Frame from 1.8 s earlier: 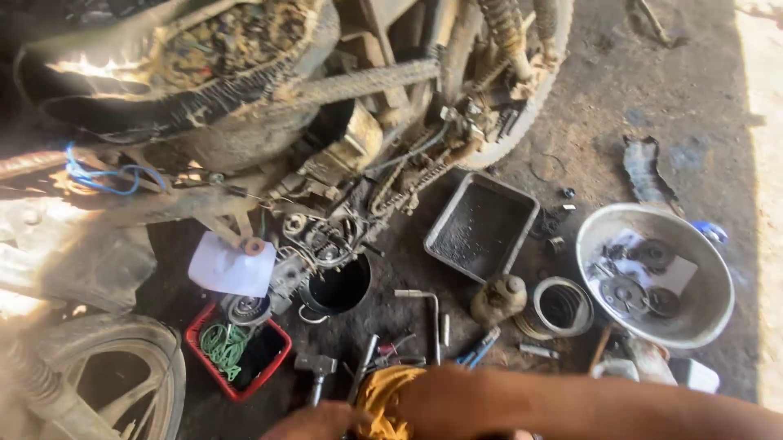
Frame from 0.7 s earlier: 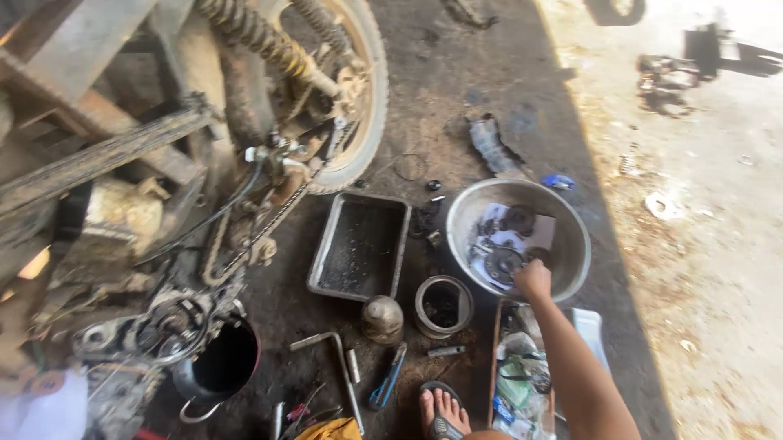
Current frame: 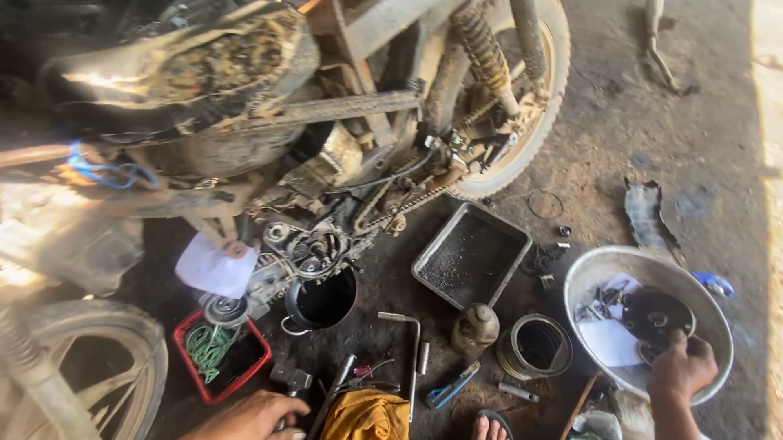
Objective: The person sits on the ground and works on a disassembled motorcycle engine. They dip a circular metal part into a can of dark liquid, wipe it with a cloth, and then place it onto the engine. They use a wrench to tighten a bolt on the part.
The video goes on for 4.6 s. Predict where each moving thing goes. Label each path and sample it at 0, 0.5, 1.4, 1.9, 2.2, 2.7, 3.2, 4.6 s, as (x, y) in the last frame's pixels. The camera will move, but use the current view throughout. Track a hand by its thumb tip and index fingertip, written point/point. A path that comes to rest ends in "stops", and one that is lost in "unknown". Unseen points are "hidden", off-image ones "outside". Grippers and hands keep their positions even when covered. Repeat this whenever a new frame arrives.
round metal plate with center hole: (657, 318) (308, 335) (265, 333) (262, 343) (259, 348) (236, 356) (210, 308) (119, 325)
open tin can: (535, 347) (535, 347) (535, 347) (535, 347) (535, 347) (559, 335) (375, 302) (271, 376)
left hand: (299, 436)/(303, 413) (219, 357)/(273, 315) (260, 384)/(248, 320) (250, 332)/(263, 304) (248, 338)/(259, 311) (231, 338)/(246, 316) (214, 313)/(219, 273) (180, 387)/(106, 288)
right hand: (674, 333)/(681, 336) (346, 305)/(339, 275) (277, 326)/(279, 288) (392, 200)/(398, 184) (548, 293)/(556, 285) (559, 357)/(568, 352) (438, 364)/(405, 343) (325, 420)/(304, 403)

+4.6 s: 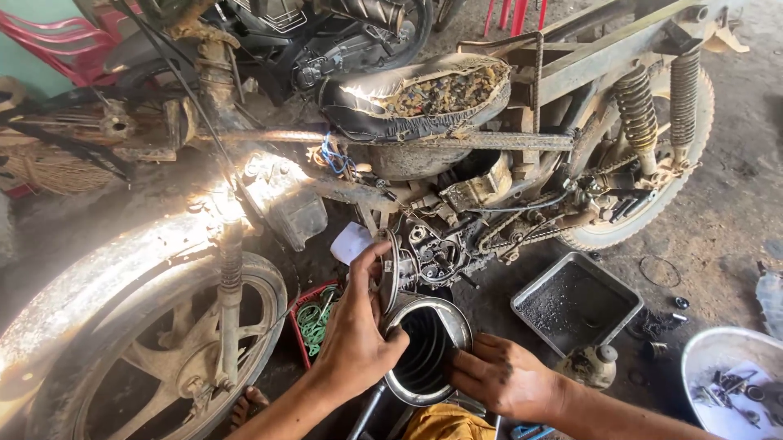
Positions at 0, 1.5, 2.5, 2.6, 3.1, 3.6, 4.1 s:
open tin can: (426, 351) (419, 369) (437, 360) (436, 356) (412, 345) (427, 370) (435, 344)
left hand: (397, 329)/(383, 245) (352, 284)/(401, 295) (375, 295)/(415, 305) (373, 296)/(413, 306) (355, 291)/(402, 308) (373, 299)/(418, 323) (362, 292)/(406, 310)
right hand: (471, 397)/(457, 378) (464, 414)/(446, 393) (443, 383)/(426, 365) (442, 382)/(425, 365) (449, 356)/(442, 341) (479, 320)/(468, 313) (451, 415)/(454, 394)

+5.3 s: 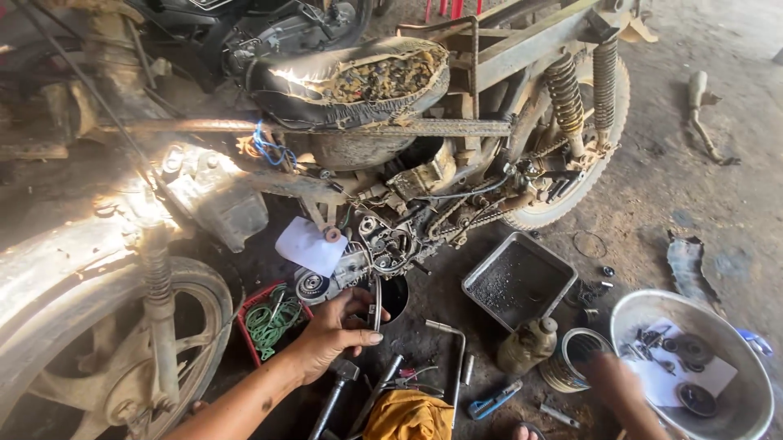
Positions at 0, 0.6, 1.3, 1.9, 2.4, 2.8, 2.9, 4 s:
round metal plate with center hole: (376, 302) (387, 327) (397, 355) (403, 356) (397, 365) (393, 364) (391, 358) (378, 313)
left hand: (378, 338)/(376, 307) (374, 301)/(387, 300) (389, 347)/(403, 333) (400, 383)/(412, 338) (385, 391)/(403, 347) (360, 382)/(393, 343) (355, 374)/(389, 330) (331, 326)/(359, 274)
right hand: (587, 365)/(598, 368) (494, 361)/(478, 353) (416, 390)/(405, 378) (413, 373)/(399, 366) (418, 352)/(402, 333) (428, 329)/(410, 302) (429, 326)/(412, 300) (421, 327)/(408, 299)

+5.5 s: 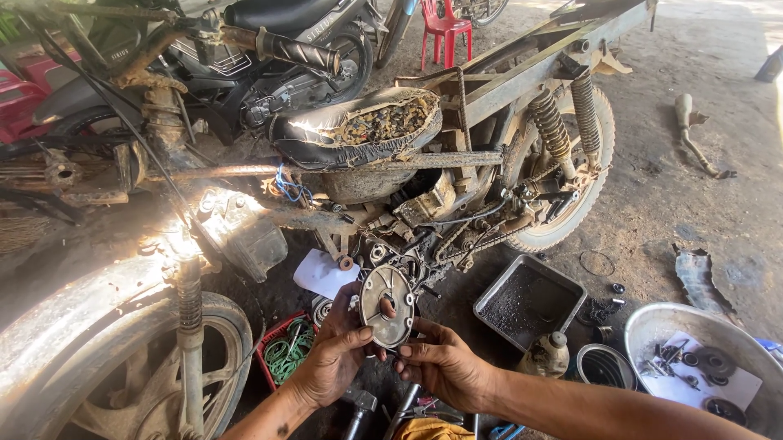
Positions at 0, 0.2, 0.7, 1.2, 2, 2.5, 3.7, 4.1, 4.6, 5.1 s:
round metal plate with center hole: (387, 307) (387, 306) (398, 341) (404, 344) (408, 345) (409, 341) (407, 332) (405, 336) (404, 343) (409, 347)
left hand: (369, 330)/(371, 287) (370, 329)/(373, 289) (376, 318)/(397, 315) (392, 338)/(403, 330) (411, 395)/(403, 319) (408, 389)/(400, 315) (407, 374)/(384, 299) (406, 361)/(398, 304) (403, 351)/(401, 310) (408, 357)/(406, 312)
right hand: (405, 350)/(397, 323) (403, 352)/(396, 325) (400, 382)/(405, 289) (401, 391)/(394, 301) (413, 338)/(402, 306) (408, 359)/(408, 308) (412, 347)/(411, 310) (411, 342)/(408, 313) (411, 331)/(401, 322) (412, 329)/(398, 331)

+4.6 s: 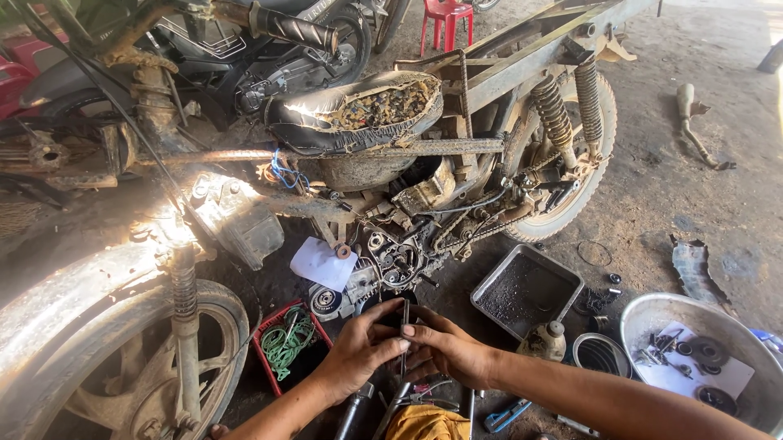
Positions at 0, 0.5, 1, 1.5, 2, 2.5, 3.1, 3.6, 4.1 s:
round metal plate with center hole: (405, 335) (410, 340) (410, 342) (414, 337) (423, 323) (428, 322) (405, 338) (375, 348) (394, 340)
open tin can: (598, 358) (598, 358) (598, 358) (598, 358) (598, 358) (598, 358) (598, 358) (576, 383) (606, 343)
left hand: (404, 343)/(403, 302) (409, 350)/(408, 304) (409, 374)/(401, 299) (420, 377)/(404, 295) (408, 331)/(400, 327) (415, 384)/(397, 376) (401, 361)/(398, 333) (371, 320)/(373, 333) (387, 316)/(383, 314)
right hand: (413, 324)/(403, 314) (414, 321)/(399, 323) (413, 317)/(408, 333) (421, 303)/(401, 327) (434, 295)/(410, 317) (444, 291)/(419, 312) (440, 326)/(436, 298) (590, 387)/(608, 411) (639, 363)/(653, 332)

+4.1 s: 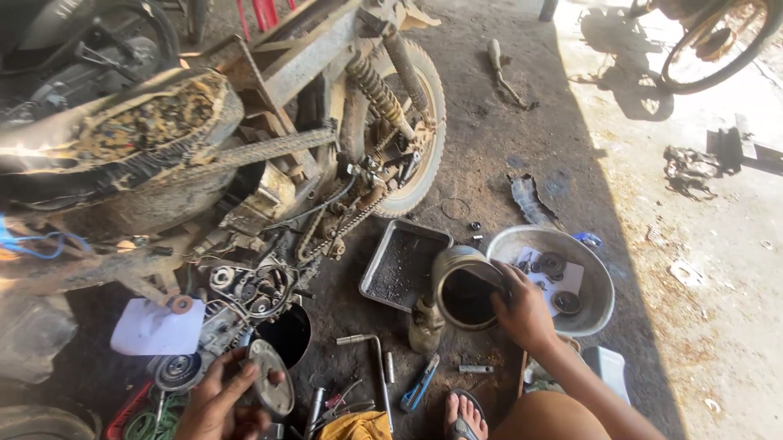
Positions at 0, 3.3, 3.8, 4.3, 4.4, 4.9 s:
round metal plate with center hole: (270, 378) (222, 364) (216, 387) (211, 384) (201, 378) (176, 375)
open tin can: (469, 287) outside outside outside outside outside
left hand: (250, 358)/(251, 353) (140, 404)/(194, 394) (139, 415)/(218, 372) (131, 418)/(216, 379) (122, 410)/(219, 393) (90, 415)/(199, 385)
right hand: (499, 292)/(503, 259) outside unknown

